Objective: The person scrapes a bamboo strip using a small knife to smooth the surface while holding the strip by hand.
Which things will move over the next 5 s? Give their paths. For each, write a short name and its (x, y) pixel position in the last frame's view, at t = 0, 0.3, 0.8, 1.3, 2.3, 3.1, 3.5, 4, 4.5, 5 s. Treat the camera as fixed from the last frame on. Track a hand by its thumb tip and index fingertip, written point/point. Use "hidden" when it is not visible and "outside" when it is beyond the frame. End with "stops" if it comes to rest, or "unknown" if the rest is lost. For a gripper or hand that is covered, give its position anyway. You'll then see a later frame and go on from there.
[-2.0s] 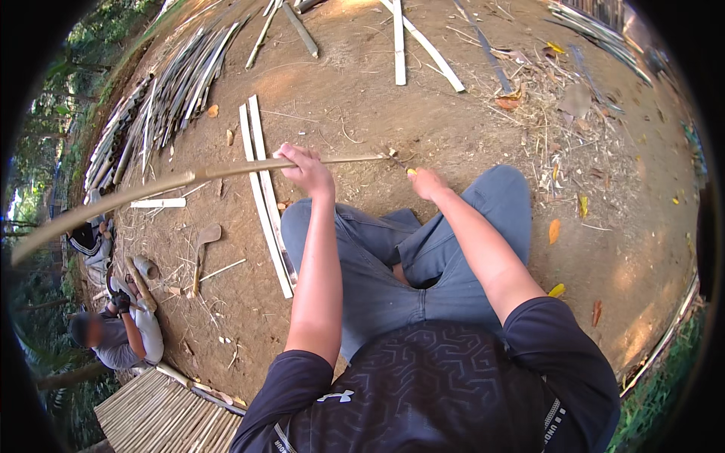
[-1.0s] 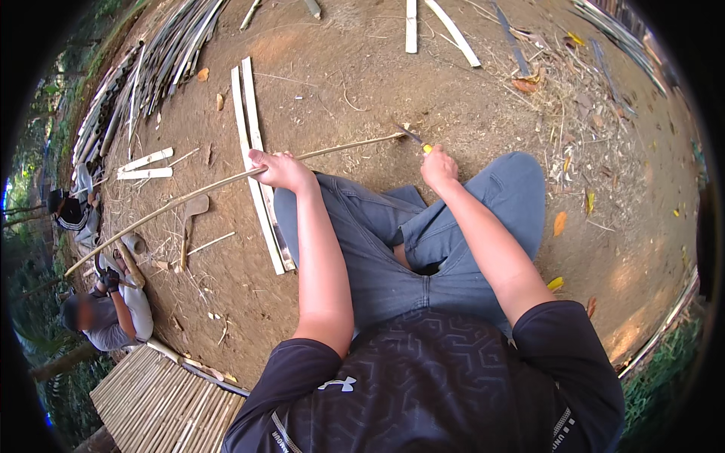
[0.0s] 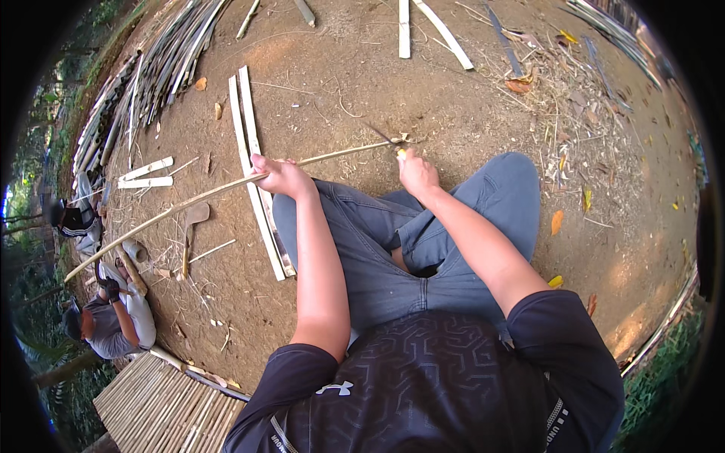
long thin bamboo strip: (232, 185) (230, 187) (228, 185) (227, 186) (226, 184) (227, 181) (229, 179) (235, 173) stops
small yellow-handled knife: (393, 145) (386, 146) (395, 142) (389, 145) (398, 141) (407, 152) (410, 154) (416, 149) (416, 148) (396, 148)
left hand: (252, 156)/(266, 166) (253, 157)/(264, 168) (255, 156)/(265, 164) (252, 158)/(264, 162) (257, 153)/(268, 162) (259, 153)/(271, 161) (253, 164)/(273, 161) (258, 150)/(267, 153) stops

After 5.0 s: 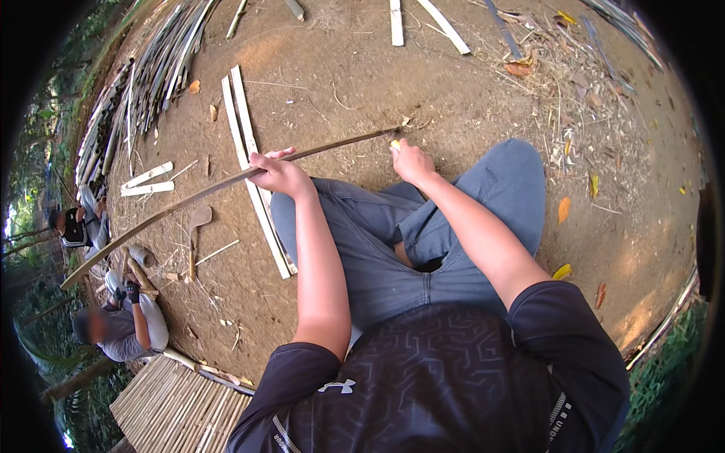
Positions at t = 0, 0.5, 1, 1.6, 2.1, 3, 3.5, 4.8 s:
long thin bamboo strip: (229, 181) (207, 178) (153, 133) (170, 144) (166, 172) (163, 88) (173, 73) (246, 40)
small yellow-handled knife: (392, 140) (397, 114) (358, 90) (348, 83) (373, 60) (269, 80) (229, 72) (524, 68)
left hand: (253, 154)/(260, 157) (262, 146)/(276, 145) (306, 124)/(301, 125) (104, 188)/(108, 168) (40, 201)/(84, 154) unknown
right hand: (395, 151)/(405, 151) (385, 137)/(394, 143) (351, 136)/(359, 117) (340, 126)/(349, 111) (370, 91)/(381, 93) (294, 126)/(316, 133) (264, 110)/(299, 114) (520, 89)/(498, 103)

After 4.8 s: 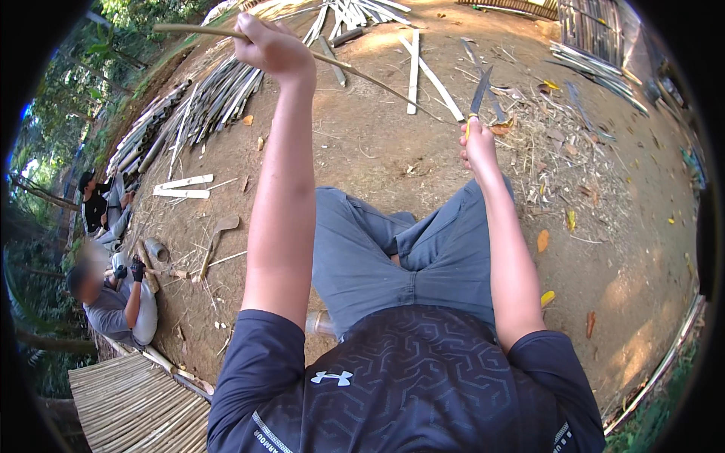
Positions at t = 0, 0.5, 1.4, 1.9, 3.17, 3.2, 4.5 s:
long thin bamboo strip: (340, 65) (327, 93) (335, 101) (326, 106) (328, 111) (329, 108) (329, 117)
small yellow-handled knife: (476, 105) (393, 124) (381, 115) (345, 111) (367, 130) (385, 135) (374, 127)
left hand: (244, 18)/(258, 31) (244, 55)/(258, 63) (220, 75)/(233, 85) (215, 89)/(224, 101) (210, 98)/(222, 108) (209, 95)/(222, 105) (202, 114)/(216, 117)
right hand: (473, 119)/(462, 132) (400, 136)/(404, 146) (383, 130)/(393, 143) (356, 127)/(366, 134) (381, 139)/(392, 144) (384, 137)/(395, 142) (378, 143)/(387, 149)

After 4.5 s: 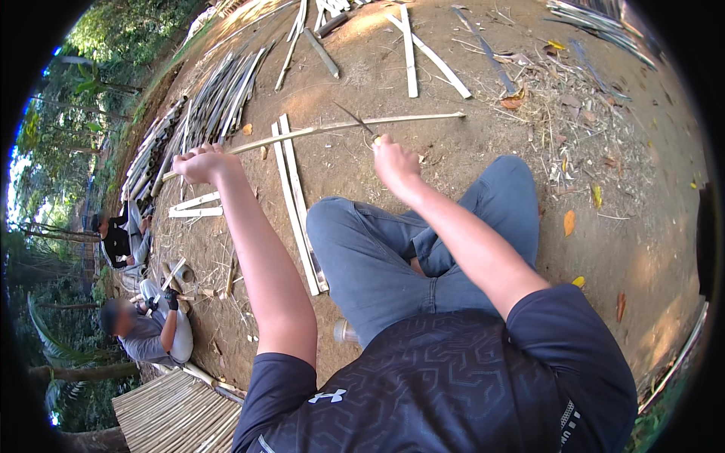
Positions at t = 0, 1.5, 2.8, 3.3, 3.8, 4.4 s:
long thin bamboo strip: (313, 130) (306, 133) (308, 139) (311, 121) (310, 108) (306, 114)
small yellow-handled knife: (367, 128) (335, 138) (380, 131) (350, 138) (440, 145) (359, 117)
left hand: (180, 161)/(193, 162) (177, 162)/(189, 169) (181, 176)/(194, 179) (184, 141)/(203, 150) (190, 118)/(204, 130) (193, 127)/(205, 138)
right hand: (374, 145)/(386, 149) (369, 151)/(380, 149) (384, 149)/(394, 161) (361, 150)/(375, 157) (439, 143)/(447, 155) (372, 129)/(381, 149)

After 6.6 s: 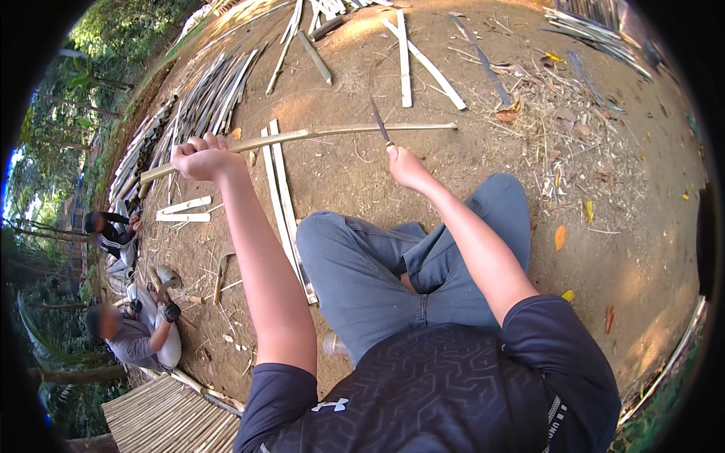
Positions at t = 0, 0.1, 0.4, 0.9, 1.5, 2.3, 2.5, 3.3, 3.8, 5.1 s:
long thin bamboo strip: (301, 134) (297, 141) (294, 143) (297, 141) (294, 140) (295, 139) (303, 132) (296, 140) (298, 139) (263, 146)
small yellow-handled knife: (384, 133) (379, 136) (369, 144) (383, 137) (367, 143) (380, 145) (406, 136) (406, 141) (392, 144) (400, 153)
left hand: (178, 150)/(192, 160) (176, 159)/(189, 167) (177, 160)/(190, 167) (178, 158)/(188, 169) (178, 151)/(188, 164) (178, 153)/(189, 164) (182, 148)/(193, 158) (178, 158)/(189, 167) (176, 159)/(188, 165) (127, 155)/(137, 161)
right hand: (386, 147)/(392, 152) (386, 149)/(388, 161) (381, 157)/(391, 158) (395, 152)/(409, 151) (386, 153)/(399, 154) (398, 153)/(410, 157) (411, 151)/(422, 154) (415, 155)/(425, 158) (408, 159)/(420, 156) (407, 160)/(414, 176)

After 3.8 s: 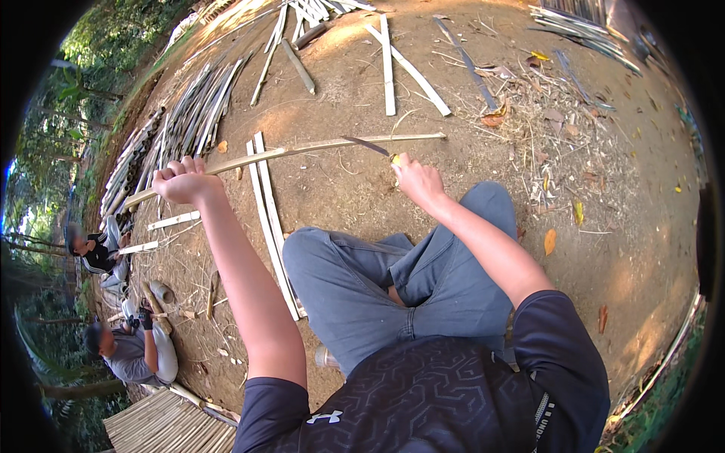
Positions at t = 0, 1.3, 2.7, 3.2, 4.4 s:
long thin bamboo strip: (283, 151) (247, 161) (268, 102) (255, 118) (249, 124)
small yellow-handled knife: (382, 151) (390, 159) (412, 177) (375, 159) (360, 154)
left hand: (161, 175)/(173, 182) (112, 175)/(122, 181) (133, 72)/(158, 90) (125, 86)/(151, 99) (129, 91)/(147, 107)
right hand: (398, 166)/(411, 162) (397, 167)/(405, 182) (405, 172)/(413, 176) (384, 172)/(393, 178) (379, 173)/(386, 173)

